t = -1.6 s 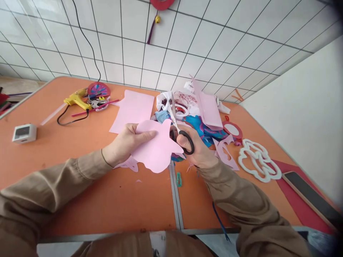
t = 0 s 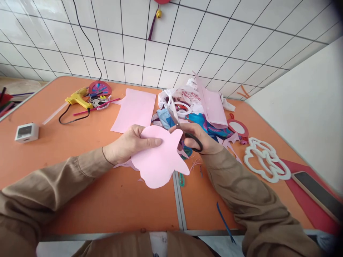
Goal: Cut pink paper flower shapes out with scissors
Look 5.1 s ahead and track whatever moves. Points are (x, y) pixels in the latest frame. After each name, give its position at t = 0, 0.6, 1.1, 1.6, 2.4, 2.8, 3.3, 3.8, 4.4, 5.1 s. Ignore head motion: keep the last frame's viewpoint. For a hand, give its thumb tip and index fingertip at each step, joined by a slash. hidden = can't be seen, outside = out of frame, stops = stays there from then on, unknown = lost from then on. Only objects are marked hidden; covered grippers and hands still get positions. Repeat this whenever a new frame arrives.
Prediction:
pink paper flower cutout: (158, 157) (154, 158) (155, 152) (157, 154) (156, 155) (159, 145) (168, 133) (161, 147) (156, 161) (147, 162)
black-handled scissors: (178, 126) (183, 119) (178, 125) (177, 126) (176, 127) (182, 123) (198, 116) (186, 121) (177, 131) (178, 126)
left hand: (168, 142)/(163, 146) (168, 144)/(163, 149) (164, 138)/(158, 143) (164, 142)/(159, 146) (164, 141)/(161, 145) (156, 119)/(158, 139) (149, 119)/(144, 130) (163, 134)/(162, 143) (167, 146)/(162, 152) (161, 147)/(159, 153)
right hand: (186, 141)/(171, 138) (188, 129)/(172, 129) (165, 145)/(164, 130) (165, 146)/(163, 132) (164, 147)/(163, 132) (168, 141)/(167, 125) (177, 129)/(181, 113) (171, 142)/(170, 123) (165, 150)/(159, 136) (170, 141)/(163, 129)

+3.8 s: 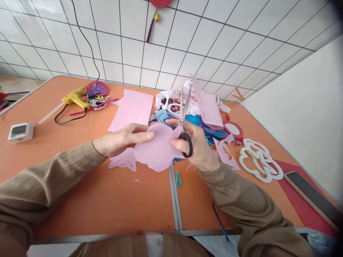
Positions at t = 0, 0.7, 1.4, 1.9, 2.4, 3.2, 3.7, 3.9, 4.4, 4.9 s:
pink paper flower cutout: (158, 147) (152, 161) (143, 162) (145, 161) (145, 160) (125, 177) (140, 167) (140, 176) (140, 177) (153, 141)
black-handled scissors: (182, 121) (174, 132) (175, 126) (186, 133) (183, 147) (186, 128) (187, 117) (168, 137) (162, 143) (182, 124)
left hand: (159, 134)/(159, 143) (163, 146)/(158, 152) (158, 147)/(155, 153) (155, 147)/(151, 152) (155, 146)/(154, 151) (140, 175)/(142, 169) (155, 155)/(149, 160) (152, 167)/(141, 166) (155, 168)/(144, 167) (158, 143)/(159, 137)
right hand: (167, 142)/(166, 124) (162, 150)/(156, 136) (166, 141)/(160, 130) (167, 145)/(166, 130) (168, 147)/(161, 135) unknown

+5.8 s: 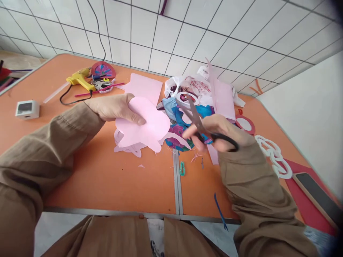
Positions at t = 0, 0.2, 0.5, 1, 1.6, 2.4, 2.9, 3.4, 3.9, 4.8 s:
pink paper flower cutout: (144, 124) (138, 129) (135, 139) (132, 144) (137, 148) (140, 146) (140, 148) (140, 148) (140, 148) (139, 145)
black-handled scissors: (203, 130) (193, 152) (177, 162) (168, 164) (165, 167) (162, 169) (163, 169) (163, 169) (163, 168) (162, 166)
left hand: (147, 125)/(147, 124) (143, 129)/(140, 128) (141, 141)/(138, 141) (135, 148)/(140, 144) (139, 155)/(147, 146) (144, 151)/(147, 145) (144, 152)/(149, 148) (144, 151)/(150, 146) (141, 151)/(147, 149) (144, 148)/(147, 145)
right hand: (213, 148)/(183, 140) (211, 180)/(183, 163) (193, 188)/(174, 171) (176, 189)/(167, 175) (173, 188)/(166, 177) (170, 193)/(165, 179) (171, 192)/(166, 180) (172, 188)/(167, 180) (171, 185)/(169, 178) (167, 189)/(169, 178)

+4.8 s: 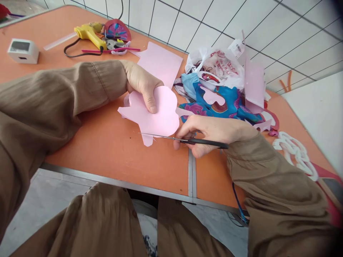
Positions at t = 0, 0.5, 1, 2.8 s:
right hand: (185, 163)/(183, 155) (184, 160)/(180, 153) (183, 159)/(180, 152) (194, 157)/(180, 151)

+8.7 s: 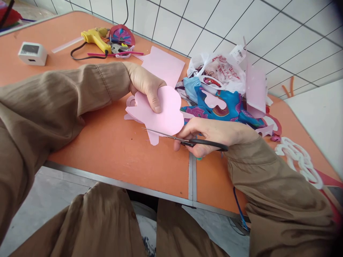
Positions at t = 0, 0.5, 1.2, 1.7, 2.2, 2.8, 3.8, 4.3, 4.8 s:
pink paper flower cutout: hidden (155, 114) (155, 113) (154, 114) (154, 114) (153, 115) (154, 113) (154, 110) (157, 80)
black-handled scissors: (181, 140) (180, 139) (180, 138) (180, 138) (180, 139) (179, 140) (179, 140) (183, 140) (175, 133)
right hand: (189, 167)/(179, 153) (187, 163)/(180, 153) (184, 164)/(180, 152) (185, 165)/(180, 152) (184, 166)/(181, 153) (183, 165)/(180, 153) (188, 163)/(178, 152) (192, 167)/(180, 152) (184, 151)/(179, 139)

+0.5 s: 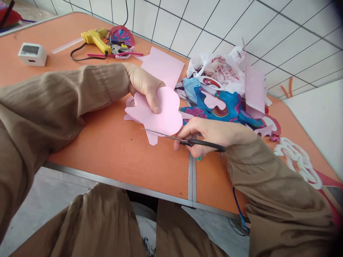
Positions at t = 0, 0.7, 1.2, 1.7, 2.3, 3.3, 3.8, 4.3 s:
pink paper flower cutout: (155, 115) (154, 114) (154, 114) (154, 115) (153, 115) (154, 114) (154, 111) (157, 81)
black-handled scissors: (180, 140) (180, 139) (179, 139) (179, 140) (178, 140) (178, 140) (183, 140) (175, 133)
left hand: (159, 119)/(162, 118) (159, 118)/(160, 117) (159, 114)/(158, 116) (157, 115)/(160, 116) (154, 116)/(159, 116) (156, 114)/(163, 112) (159, 113)/(164, 113) (159, 81)/(173, 76)
right hand: (187, 164)/(179, 154) (184, 165)/(180, 153) (185, 166)/(180, 153) (184, 166)/(181, 153) (183, 166)/(179, 153) (187, 163)/(178, 152) (192, 168)/(180, 153) (184, 151)/(178, 139)

